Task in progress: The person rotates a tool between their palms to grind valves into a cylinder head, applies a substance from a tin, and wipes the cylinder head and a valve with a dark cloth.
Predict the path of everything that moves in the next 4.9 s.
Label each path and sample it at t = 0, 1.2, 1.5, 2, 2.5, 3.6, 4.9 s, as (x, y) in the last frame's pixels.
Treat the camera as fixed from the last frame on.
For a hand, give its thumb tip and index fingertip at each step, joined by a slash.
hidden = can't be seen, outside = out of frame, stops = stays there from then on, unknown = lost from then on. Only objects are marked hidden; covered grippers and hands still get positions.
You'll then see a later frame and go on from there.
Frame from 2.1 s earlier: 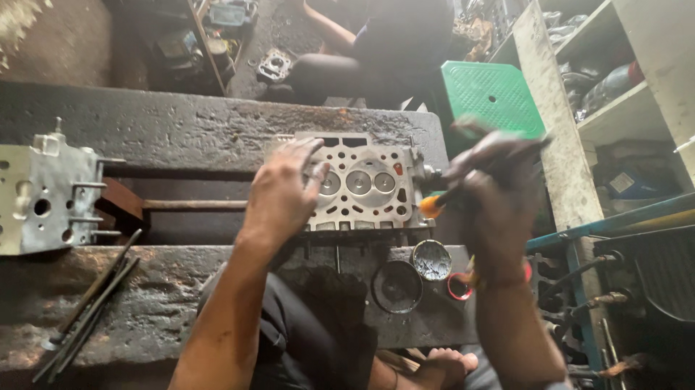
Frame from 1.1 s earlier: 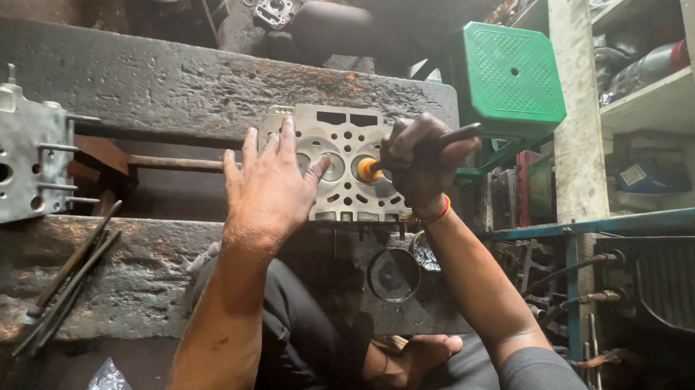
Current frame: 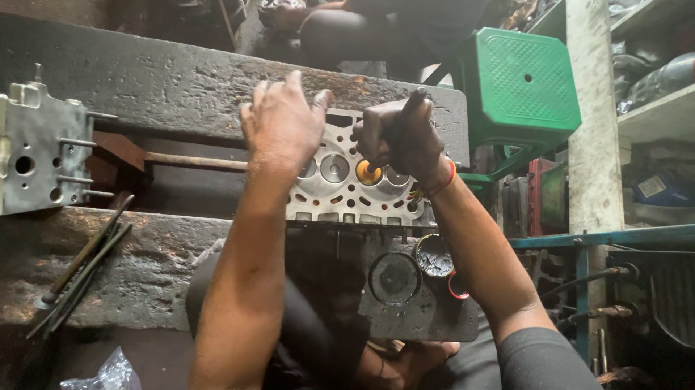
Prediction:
black lapping stick with orange suction cup: (393, 135) (412, 174) (408, 153) (414, 139) (401, 149) (391, 140) (394, 166)
left hand: (330, 96)/(294, 77) (333, 73)/(313, 48) (331, 87)/(321, 69) (335, 84)/(326, 62) (339, 88)/(332, 66) (340, 91)/(326, 61) (325, 97)/(325, 78)
right hand: (440, 104)/(384, 155) (424, 127)/(425, 114) (419, 113)/(433, 97) (432, 122)/(449, 115) (447, 139)/(446, 131) (395, 146)/(385, 124) (391, 173)/(372, 147)

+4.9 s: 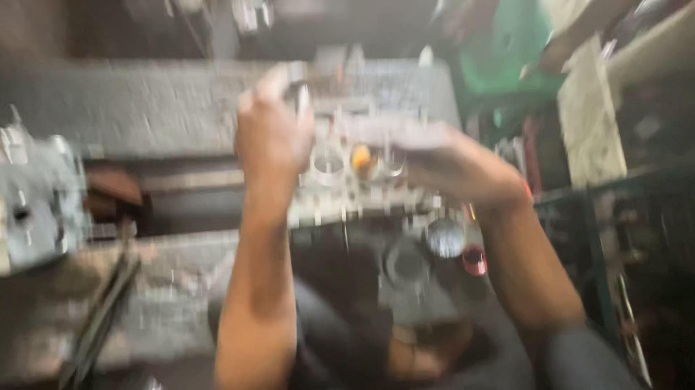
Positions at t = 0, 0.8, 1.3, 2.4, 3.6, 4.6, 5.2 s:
black lapping stick with orange suction cup: (391, 146) (385, 126) (374, 118) (373, 110) (369, 132) (357, 128) (372, 130)
left hand: (309, 91)/(305, 71) (308, 92)/(302, 72) (302, 91)/(295, 69) (393, 76)/(378, 58) (384, 108)/(377, 95) (380, 91)/(349, 89) (399, 95)/(385, 79)
right hand: (389, 154)/(365, 131) (442, 57)/(421, 133) (386, 29)/(401, 102) (287, 357)/(286, 312) (307, 313)/(292, 300) (304, 320)/(292, 300) (298, 341)/(297, 305)

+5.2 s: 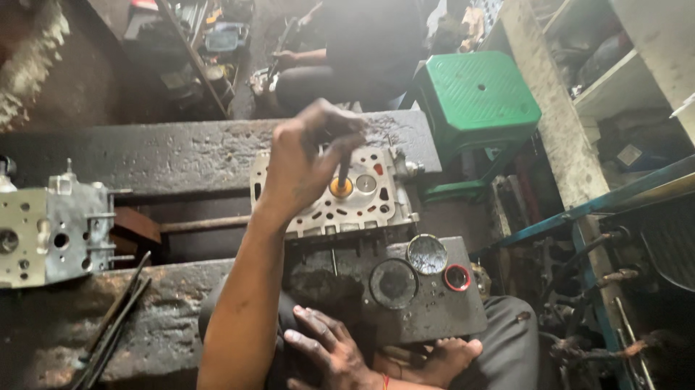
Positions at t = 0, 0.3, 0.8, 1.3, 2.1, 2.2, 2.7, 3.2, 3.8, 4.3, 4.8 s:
black lapping stick with orange suction cup: (345, 160) (333, 155) (332, 157) (338, 165) (370, 130) (349, 152) (372, 137) (342, 152) (512, 127) (391, 320) (371, 346)
metal engine valve: hidden hidden hidden hidden hidden hidden hidden hidden (428, 98) (369, 137) (316, 172)
left hand: (365, 131)/(353, 119) (376, 126)/(374, 114) (370, 110)/(350, 95) (378, 129)/(364, 119) (366, 94)/(379, 70) (373, 97)/(378, 75) (375, 104)/(370, 78) (306, 85)/(278, 73) (358, 151)/(357, 114) unknown
right hand: (294, 374)/(293, 334) (295, 380)/(294, 332) (299, 377)/(293, 329) (434, 158)/(412, 159) (387, 103)/(363, 78) (380, 105)/(365, 79) (364, 107)/(371, 69) (376, 130)/(370, 97) (471, 179)/(470, 168) (419, 334)/(425, 318) (362, 298)/(343, 281)

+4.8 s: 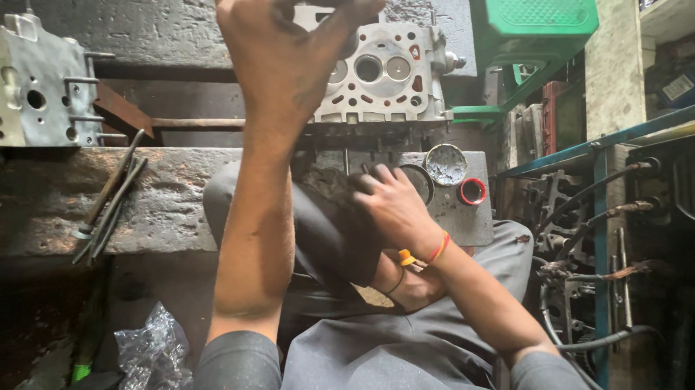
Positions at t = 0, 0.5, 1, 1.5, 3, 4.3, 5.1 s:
metal engine valve: (345, 43) (325, 6) (497, 216) (490, 185) (454, 156) (433, 134) (426, 166)
dark grey cloth: (339, 186) (539, 167) (503, 238) (504, 260) (469, 245) (444, 227) (477, 217)
left hand: outside outside (496, 194)/(510, 191) (488, 205)/(497, 207) (461, 172)/(471, 173) (437, 146)/(455, 140) (437, 184)/(434, 168)
right hand: (368, 209)/(351, 190) (560, 195)/(542, 153) (495, 235)/(497, 198) (460, 273)/(493, 228) (462, 246)/(461, 212) (437, 242)/(442, 210) (449, 246)/(442, 229)

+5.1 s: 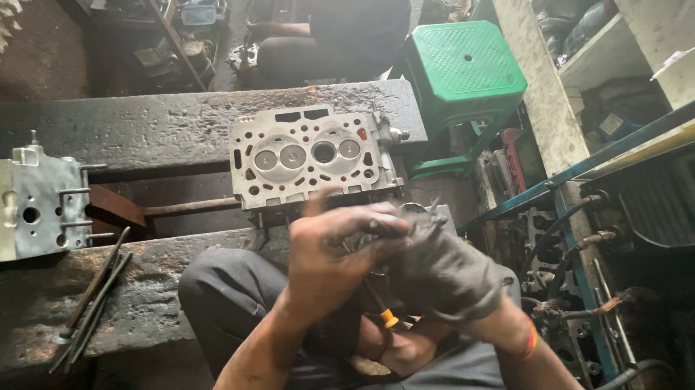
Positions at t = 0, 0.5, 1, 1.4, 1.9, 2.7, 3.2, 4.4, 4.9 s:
metal engine valve: (382, 229) (375, 218) (379, 223) (381, 236) (300, 230) (293, 232) (287, 234) stops
dark grey cloth: (443, 269) (400, 247) (391, 273) (405, 254) (496, 244) (391, 309) (422, 265) (379, 135) (367, 173)
left hand: (396, 244)/(390, 229) (373, 203)/(368, 197) (379, 218)/(386, 192) (391, 242)/(369, 227) (297, 246)/(307, 230) (363, 259)/(368, 236) (419, 264)/(413, 232) (323, 231)/(285, 193) (328, 240)/(284, 194)
right hand: (434, 298)/(423, 282) (432, 264)/(412, 225) (440, 243)/(373, 233) (419, 264)/(392, 240) (530, 263)/(513, 239) (430, 333)/(403, 310) (418, 301)/(411, 235) (376, 175)/(387, 167) (364, 170)/(371, 170)

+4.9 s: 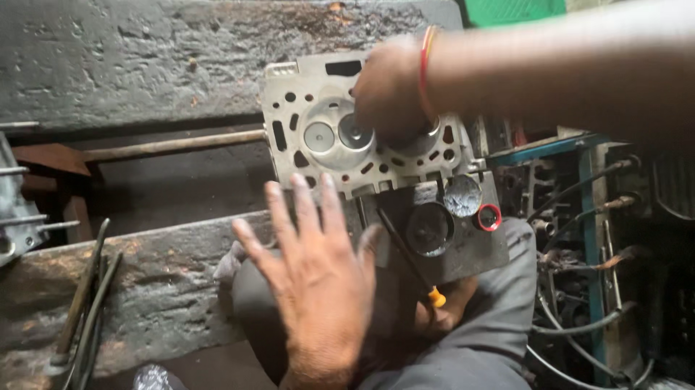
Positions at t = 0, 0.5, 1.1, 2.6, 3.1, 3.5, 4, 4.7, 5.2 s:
dark grey cloth: (402, 132) (484, 66) (414, 131) (407, 120) (474, 281) (517, 288) (539, 232) (425, 215) (501, 140)
left hand: (381, 226)/(323, 171) (364, 202)/(301, 156) (397, 232)/(346, 173) (349, 182)/(306, 144) (470, 279)/(485, 250) (480, 260)/(502, 235) (457, 231)/(464, 195) (468, 262)/(434, 186) (504, 297)/(518, 256)
right hand: (399, 129)/(405, 128) (456, 100)/(447, 94) (413, 117)/(415, 131) (382, 109)/(388, 110) (509, 291)/(506, 263) (508, 326)/(517, 216) (599, 302)/(568, 294) (457, 285)/(437, 251) (501, 156)/(488, 113)

